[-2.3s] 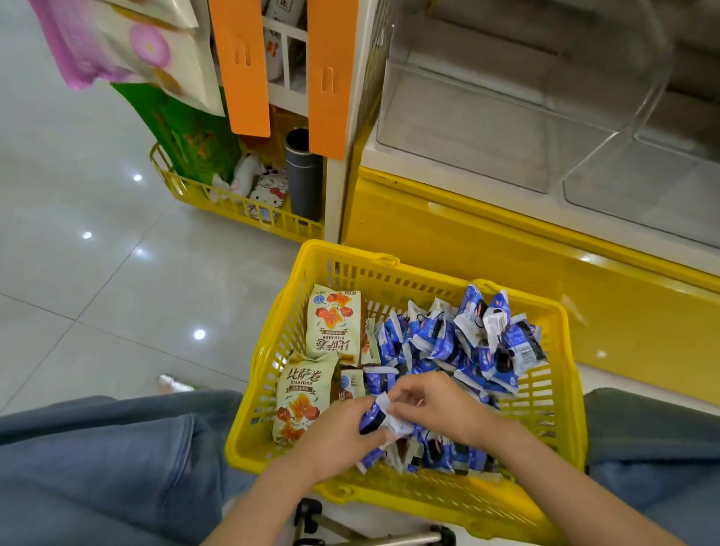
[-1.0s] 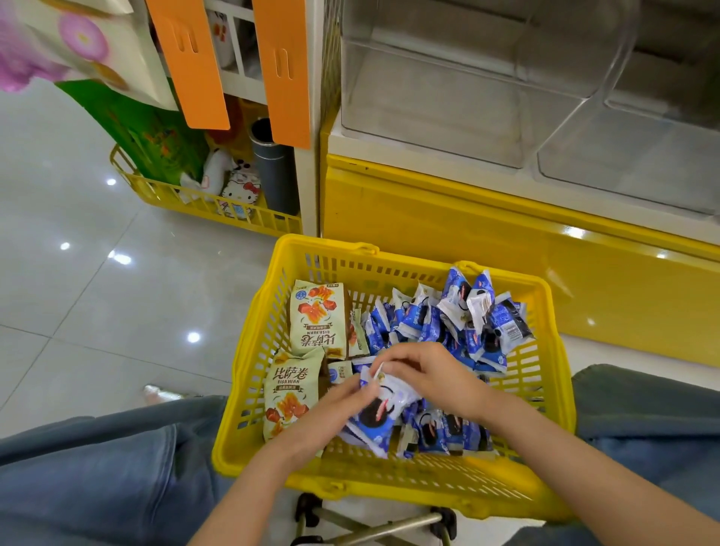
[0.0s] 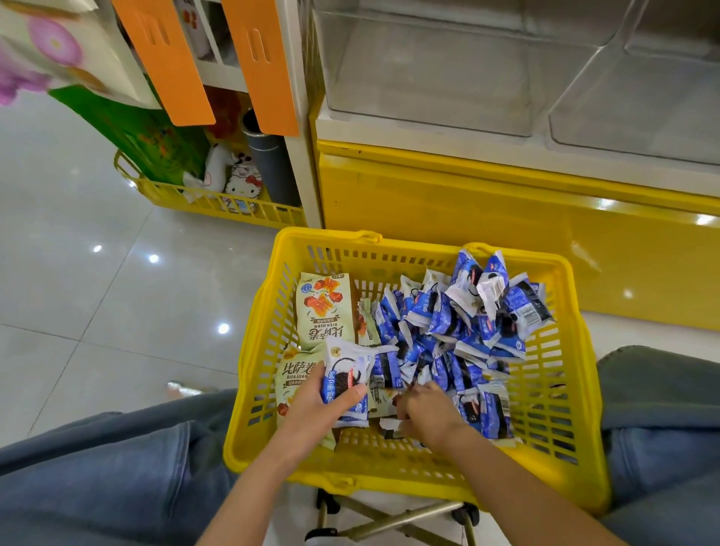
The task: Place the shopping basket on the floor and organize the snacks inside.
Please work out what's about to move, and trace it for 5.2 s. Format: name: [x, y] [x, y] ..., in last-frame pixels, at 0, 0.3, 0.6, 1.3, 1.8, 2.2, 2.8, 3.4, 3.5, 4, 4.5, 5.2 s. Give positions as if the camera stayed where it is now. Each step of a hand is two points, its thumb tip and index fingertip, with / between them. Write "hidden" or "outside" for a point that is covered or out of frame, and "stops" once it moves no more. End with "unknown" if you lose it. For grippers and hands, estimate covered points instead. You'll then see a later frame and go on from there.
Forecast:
small blue cookie packet: [352, 414] [364, 387] [427, 307] hidden hidden hidden hidden hidden hidden hidden hidden hidden
small blue cookie packet: [347, 374] [356, 346] [437, 266] [407, 285] [407, 285] [407, 285] [407, 285] [407, 285] [407, 285] [407, 285] hidden hidden
small blue cookie packet: [396, 423] [410, 380] [524, 266] [539, 286] stops
handful of blue cookie packets: hidden hidden hidden [453, 412] [454, 418] [443, 398] [463, 407] [407, 375] [406, 375] [399, 373] [303, 319] [287, 335]
small blue cookie packet: hidden hidden hidden hidden hidden hidden hidden [466, 413] [461, 414] [460, 418] [386, 338] [334, 315]
left hand: [364, 383]/[352, 356] [372, 353]/[358, 335] [442, 275]/[412, 261] [428, 401]/[421, 389] [426, 421]/[415, 399] [423, 396]/[423, 376] [454, 410]/[441, 378] [425, 381]/[416, 361] [423, 384]/[414, 364] [418, 383]/[408, 360] [329, 317]/[321, 301] [292, 323]/[293, 316]
right hand: [400, 417]/[403, 410] [415, 367]/[418, 371] [549, 260]/[555, 266] [488, 400]/[493, 381] [476, 421]/[498, 396] [447, 393]/[451, 364] [451, 372]/[459, 370] [462, 404]/[483, 376] [455, 409]/[482, 381] [448, 418]/[466, 419] [380, 335]/[408, 308] [332, 316]/[354, 298]

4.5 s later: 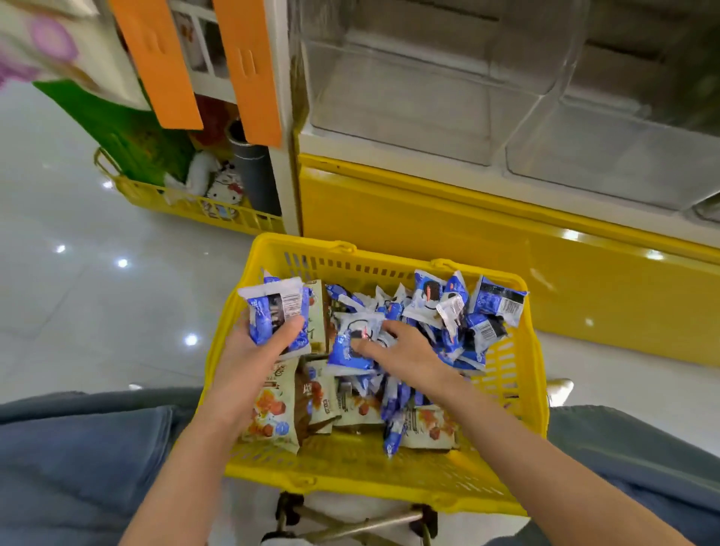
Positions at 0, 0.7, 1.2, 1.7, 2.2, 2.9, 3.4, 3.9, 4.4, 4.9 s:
cream and brown pizza roll bag: [430, 428] [430, 428] [430, 428] [430, 428] [430, 428] [424, 429] [428, 434] [454, 427] [431, 366] [296, 368]
handful of blue cookie packets: [277, 315] [259, 332] [216, 319] [235, 316] [348, 287] [334, 294] stops
small blue cookie packet: [356, 342] [308, 320] [284, 310] [293, 312] [375, 299] hidden hidden hidden hidden hidden
left hand: [301, 315]/[295, 300] [265, 321]/[267, 314] [221, 307]/[226, 301] [242, 306]/[243, 297] [361, 284]/[341, 276] [407, 416]/[400, 423] [402, 427]/[393, 421] [396, 433]/[388, 411] [396, 367]/[399, 362] [229, 314]/[226, 292]
right hand: [350, 338]/[378, 315] [305, 319]/[328, 304] [279, 275]/[297, 282] [295, 302]/[314, 314] [366, 304]/[370, 282] [430, 424]/[444, 405] [419, 415]/[443, 404] [449, 408]/[476, 381] [455, 360]/[454, 353] [288, 362]/[307, 351]

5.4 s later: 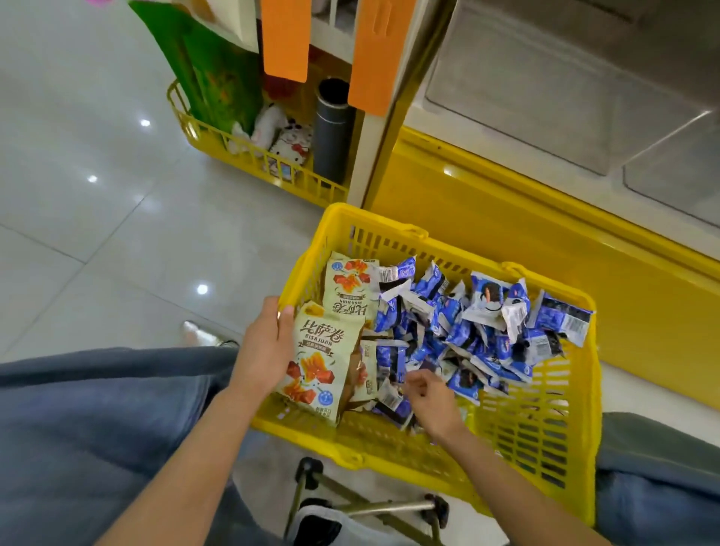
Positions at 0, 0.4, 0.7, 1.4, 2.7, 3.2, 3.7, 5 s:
cream and brown pizza roll bag: hidden hidden hidden [381, 380] [427, 386] [411, 293] [359, 246] [349, 277]
left hand: [290, 301]/[291, 310] [289, 299]/[293, 312] [290, 299]/[293, 309] [294, 283]/[299, 295] [421, 384]/[414, 342] [419, 290]/[393, 261] [289, 281]/[296, 285] [476, 285]/[464, 284]
right hand: [404, 381]/[404, 377] [377, 366]/[395, 359] [387, 368]/[408, 362] [383, 367]/[378, 346] [456, 381]/[461, 385] [459, 252]/[452, 254] [356, 233]/[373, 236] [480, 303]/[505, 290]

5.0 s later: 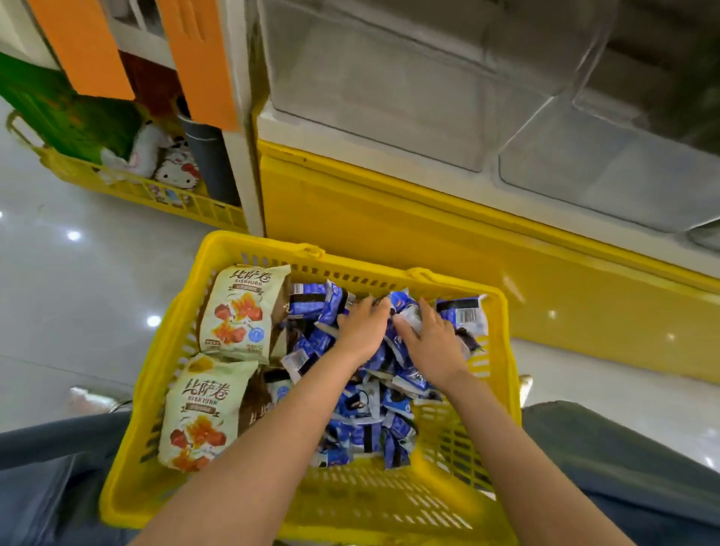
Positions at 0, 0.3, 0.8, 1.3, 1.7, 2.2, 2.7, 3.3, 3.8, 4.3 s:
small blue cookie packet: [462, 315] [462, 315] [462, 315] [462, 315] [450, 316] [444, 339] hidden hidden hidden hidden
heap of blue cookie packets: [377, 360] [383, 369] [377, 372] [374, 377] [386, 376] [391, 378] [375, 382] [374, 387] [376, 393] [381, 401]
left hand: [386, 297]/[379, 295] [404, 303]/[402, 295] [377, 400]/[375, 386] [373, 366]/[373, 349] [417, 313]/[409, 318] [432, 325]/[424, 320] [385, 449]/[376, 420] [342, 293]/[324, 270] [364, 313]/[344, 301] [397, 350]/[381, 331]
right hand: [392, 316]/[421, 295] [411, 303]/[416, 293] [381, 403]/[377, 391] [384, 367]/[387, 363] [447, 314]/[464, 304] [460, 333]/[452, 327] [381, 435]/[394, 423] [386, 334]/[411, 320] [365, 329]/[381, 316] [399, 354]/[401, 330]

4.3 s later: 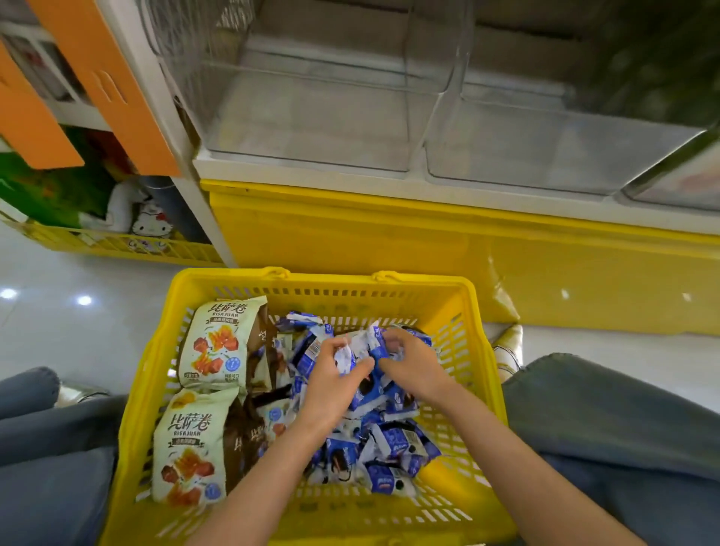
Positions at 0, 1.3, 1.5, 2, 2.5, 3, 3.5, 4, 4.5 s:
heap of blue cookie packets: [366, 405] [369, 406] [370, 406] [371, 403] [378, 429] [375, 440] [371, 429] stops
left hand: [370, 353]/[354, 337] [311, 325]/[304, 319] [321, 330]/[316, 318] [334, 330]/[330, 319] [350, 369]/[350, 348] [383, 471]/[397, 464] [345, 411]/[324, 380] [340, 409]/[348, 401] [352, 328]/[352, 317]
right hand: [377, 357]/[379, 333] [395, 331]/[414, 336] [378, 331]/[398, 329] [357, 326]/[381, 329] [367, 366]/[380, 351] [419, 439]/[419, 416] [357, 408]/[376, 358] [435, 412]/[425, 363] [400, 337]/[401, 327]

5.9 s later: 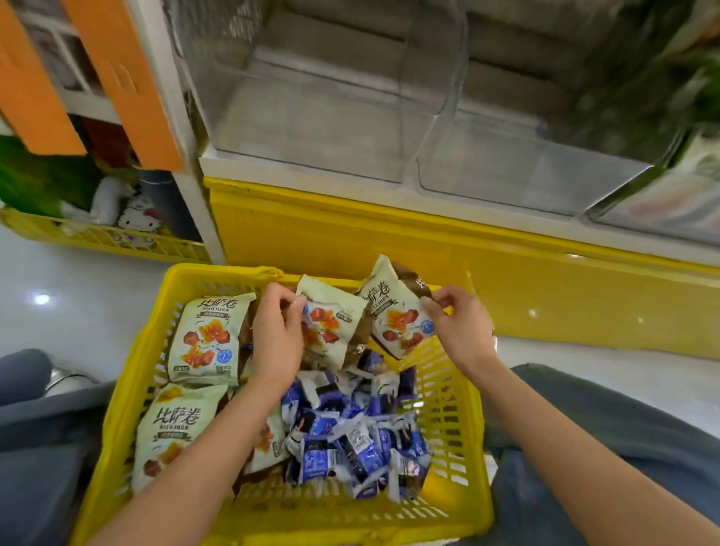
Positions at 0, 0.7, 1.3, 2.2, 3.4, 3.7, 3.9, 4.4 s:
cream and brown pizza roll bag: [331, 321] [268, 417] [123, 361] [184, 447] [155, 455] stops
cream and brown pizza roll bag: [397, 308] [293, 349] [213, 333] [200, 326] stops
heap of blue cookie packets: [354, 433] [354, 433] [354, 433] [354, 433] [356, 418] [351, 421] [351, 419] [355, 417]
left hand: [299, 293]/[298, 305] [222, 352]/[236, 360] [14, 330]/[41, 348] [107, 414]/[108, 408] [327, 403]/[305, 378] [335, 389]/[310, 377] [328, 388]/[311, 369] [358, 355]/[339, 325]
right hand: [423, 295]/[428, 303] [317, 349]/[322, 368] [205, 301]/[236, 279] [213, 420]/[237, 385] [372, 363]/[392, 340] [353, 382]/[384, 364] [349, 389]/[366, 364] [354, 379]/[371, 346]

